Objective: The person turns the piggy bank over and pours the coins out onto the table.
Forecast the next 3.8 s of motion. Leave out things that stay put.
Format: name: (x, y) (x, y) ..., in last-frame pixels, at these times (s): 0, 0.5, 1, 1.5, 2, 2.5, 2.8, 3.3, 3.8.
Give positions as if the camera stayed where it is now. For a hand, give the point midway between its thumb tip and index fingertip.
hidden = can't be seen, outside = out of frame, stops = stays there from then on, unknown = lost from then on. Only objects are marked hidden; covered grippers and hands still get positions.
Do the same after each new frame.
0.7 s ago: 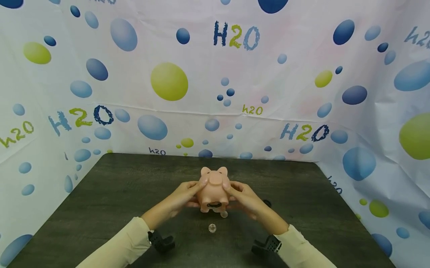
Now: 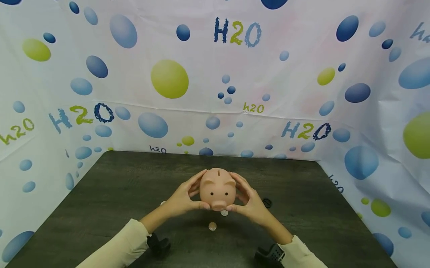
pink piggy bank: (218, 189) (218, 186) (214, 200) (218, 177) (217, 190) (218, 189) (216, 200) (218, 189) (218, 193)
left hand: (207, 187) (207, 180) (208, 193) (207, 173) (208, 187) (209, 185) (210, 193) (210, 182) (209, 191)
right hand: (229, 191) (227, 184) (223, 194) (228, 179) (228, 190) (227, 185) (225, 193) (227, 183) (229, 193)

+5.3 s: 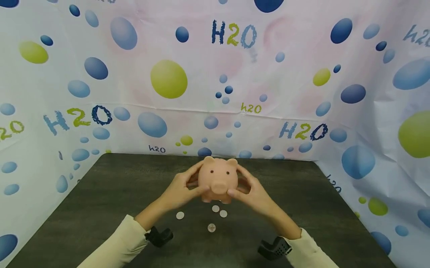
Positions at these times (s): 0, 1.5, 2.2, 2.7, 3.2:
pink piggy bank: (218, 179) (214, 201) (193, 184) (187, 182) (187, 185)
left hand: (209, 176) (206, 193) (183, 178) (179, 182) (179, 186)
right hand: (229, 179) (223, 193) (202, 180) (195, 183) (195, 184)

